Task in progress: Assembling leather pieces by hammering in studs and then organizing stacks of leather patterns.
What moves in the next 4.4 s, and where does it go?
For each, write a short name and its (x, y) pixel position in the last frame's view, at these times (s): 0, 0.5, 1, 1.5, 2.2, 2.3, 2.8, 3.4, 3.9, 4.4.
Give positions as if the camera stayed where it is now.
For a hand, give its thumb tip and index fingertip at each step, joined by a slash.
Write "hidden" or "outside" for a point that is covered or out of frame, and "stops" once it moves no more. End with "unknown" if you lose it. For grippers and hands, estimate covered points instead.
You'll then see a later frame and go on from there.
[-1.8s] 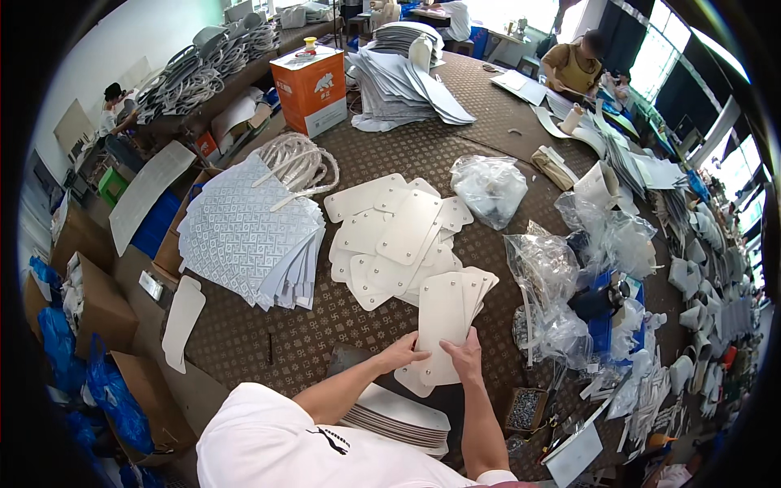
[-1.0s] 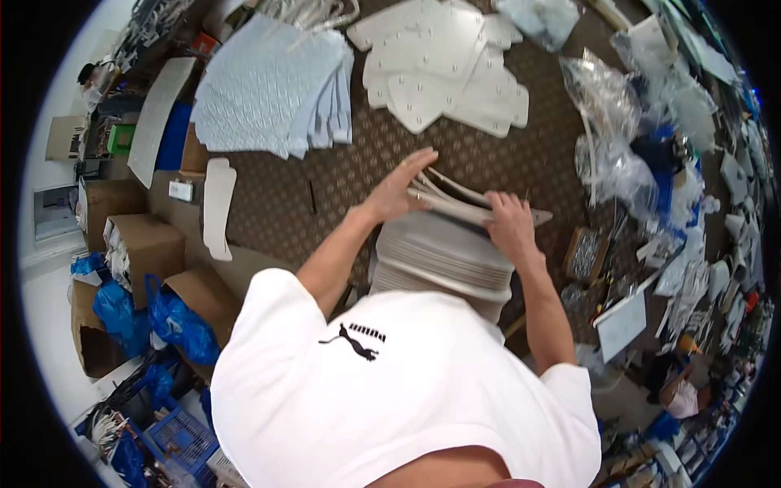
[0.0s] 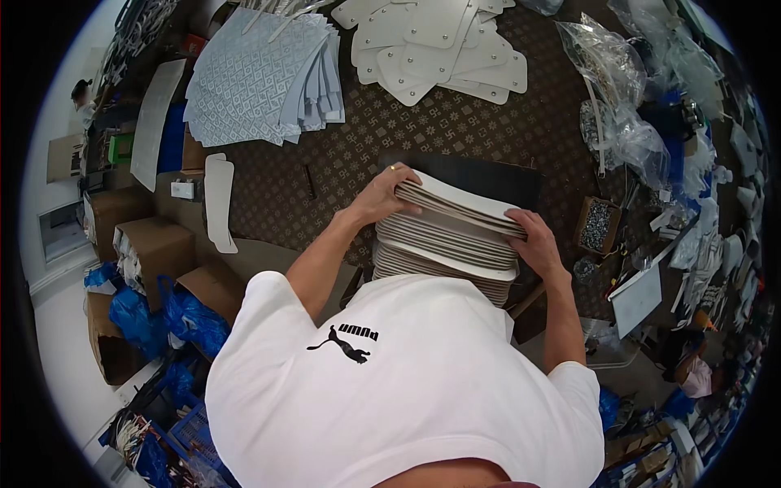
bunch of cream studded leather pieces: (433, 30) (433, 30) (439, 34) (467, 71) (421, 106) (437, 118) (450, 131) (483, 136) (470, 177) (462, 192)
left hand: (417, 212)/(419, 181) (412, 91)/(404, 76) (432, 42)/(407, 17) (460, 83)/(453, 56) (467, 128)/(470, 120) (447, 127)/(448, 118) (399, 131)/(385, 96) (444, 129)/(436, 88) (415, 175)/(421, 143) (400, 155)/(418, 172)
right hand: (506, 239)/(509, 212) (504, 160)/(503, 152) (475, 88)/(460, 103) (479, 79)/(475, 80) (481, 116)/(475, 92) (471, 124)/(465, 103) (490, 143)/(485, 126) (537, 146)/(548, 125) (524, 210)/(524, 187) (517, 236)/(510, 198)

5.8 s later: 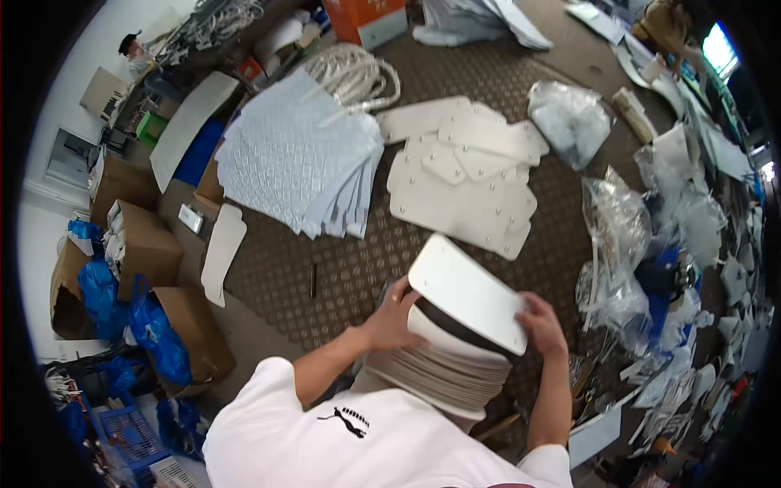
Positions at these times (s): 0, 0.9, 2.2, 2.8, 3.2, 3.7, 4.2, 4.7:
white leather piece: (469, 294) (460, 334) (459, 331) (459, 331) (459, 331) (459, 331) (459, 331) hidden
bunch of cream studded leather pieces: (464, 210) (464, 210) (470, 210) (465, 230) (471, 248) (484, 239) (474, 280) (463, 306)
left hand: (428, 342)/(427, 286) (427, 331)/(424, 316) (419, 196)/(404, 169) (409, 213)/(411, 198) (424, 232)/(429, 209) (427, 243)/(425, 214) (413, 278)/(422, 242) (395, 279)/(417, 258)
right hand: (515, 316)/(514, 299) (501, 337)/(501, 331) (493, 206)/(535, 185) (507, 222)/(516, 216) (511, 242)/(515, 226) (531, 276)/(544, 250) (517, 317)/(527, 288) (513, 312)/(514, 289)

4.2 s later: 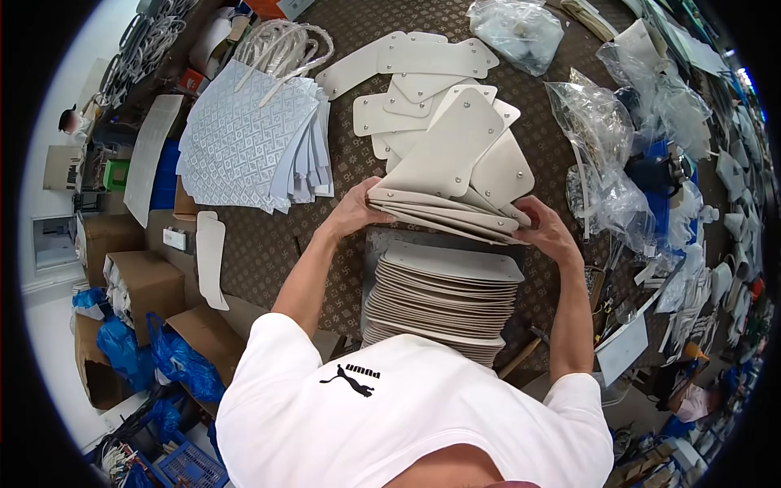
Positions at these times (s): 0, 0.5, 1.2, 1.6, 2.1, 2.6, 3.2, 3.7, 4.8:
bunch of cream studded leather pieces: (449, 205) (446, 231) (450, 230) (460, 230) (462, 223) (473, 216) (446, 250) (460, 248) (455, 247)
left hand: (393, 221)/(394, 183) (377, 228)/(392, 200) (406, 226)/(417, 179) (401, 231)/(420, 204) (409, 206)/(389, 150) (439, 214)/(439, 157) (409, 261)/(409, 221) (388, 211)/(395, 201) (392, 208)/(407, 209)
right hand: (510, 236)/(514, 204) (505, 231)/(500, 207) (470, 202)/(463, 192) (495, 167)/(494, 168) (515, 208)/(512, 190) (479, 225)/(483, 198) (463, 261)/(465, 240) (536, 239)/(520, 223) (524, 247)/(523, 240)

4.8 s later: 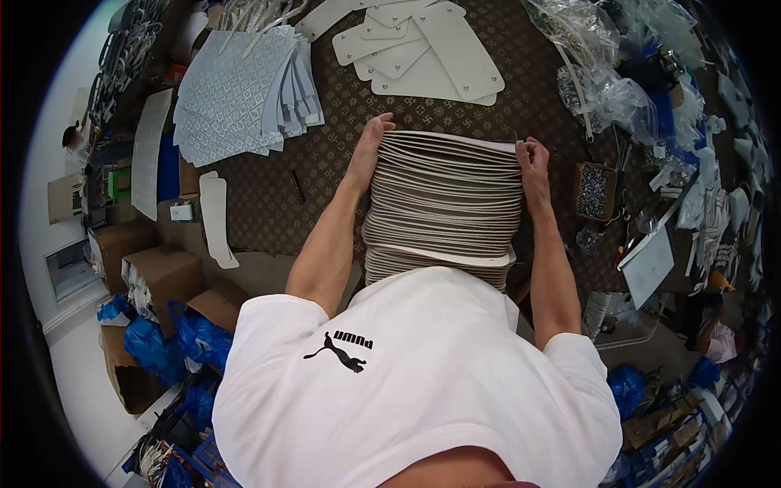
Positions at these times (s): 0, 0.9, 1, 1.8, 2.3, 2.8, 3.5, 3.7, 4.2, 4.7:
bunch of cream studded leather pieces: (417, 46) (417, 46) (417, 46) (412, 66) (399, 34) (403, 29) (374, 53) (390, 69) (413, 94) (417, 106)
left hand: (379, 119)/(396, 122) (459, 156)/(444, 158) (460, 165)/(445, 167) (433, 151)/(434, 128) (415, 149)/(411, 139) (424, 157)/(422, 149) (420, 156)/(416, 143) (421, 156)/(418, 143) (418, 151)/(416, 140) (405, 151)/(400, 140)
right hand: (522, 142)/(521, 140) (500, 117)/(501, 125) (489, 91)/(499, 93) (467, 103)/(469, 75) (460, 43)/(449, 34) (432, 7)/outside (442, 56)/(415, 41) (424, 53)/(398, 38) (448, 90)/(428, 60) (436, 109)/(439, 91)

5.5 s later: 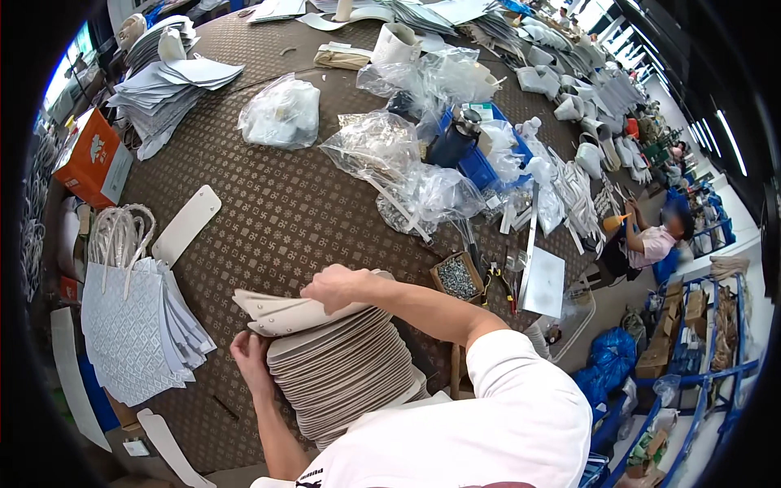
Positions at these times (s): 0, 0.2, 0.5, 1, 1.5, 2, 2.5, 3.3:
bunch of cream studded leather pieces: (305, 309) (316, 319) (329, 300) (327, 316) stops
cream studded leather piece: (187, 226) (187, 226) (187, 226) (187, 226) (187, 226) (187, 226) (202, 226) (307, 310)
left hand: (263, 337)/(254, 327) (241, 333)/(244, 312) (267, 316)/(272, 311) (260, 310)/(272, 306) (255, 314)/(274, 310) (287, 325)/(289, 329) (296, 330)/(297, 331) (275, 311)/(267, 300)
right hand: (329, 316)/(318, 300) (326, 340)/(319, 319) (381, 268)/(388, 259) (382, 247)/(369, 246) (371, 266)/(362, 268) (267, 213)/(265, 200) (226, 201)/(212, 181) (334, 292)/(329, 290)

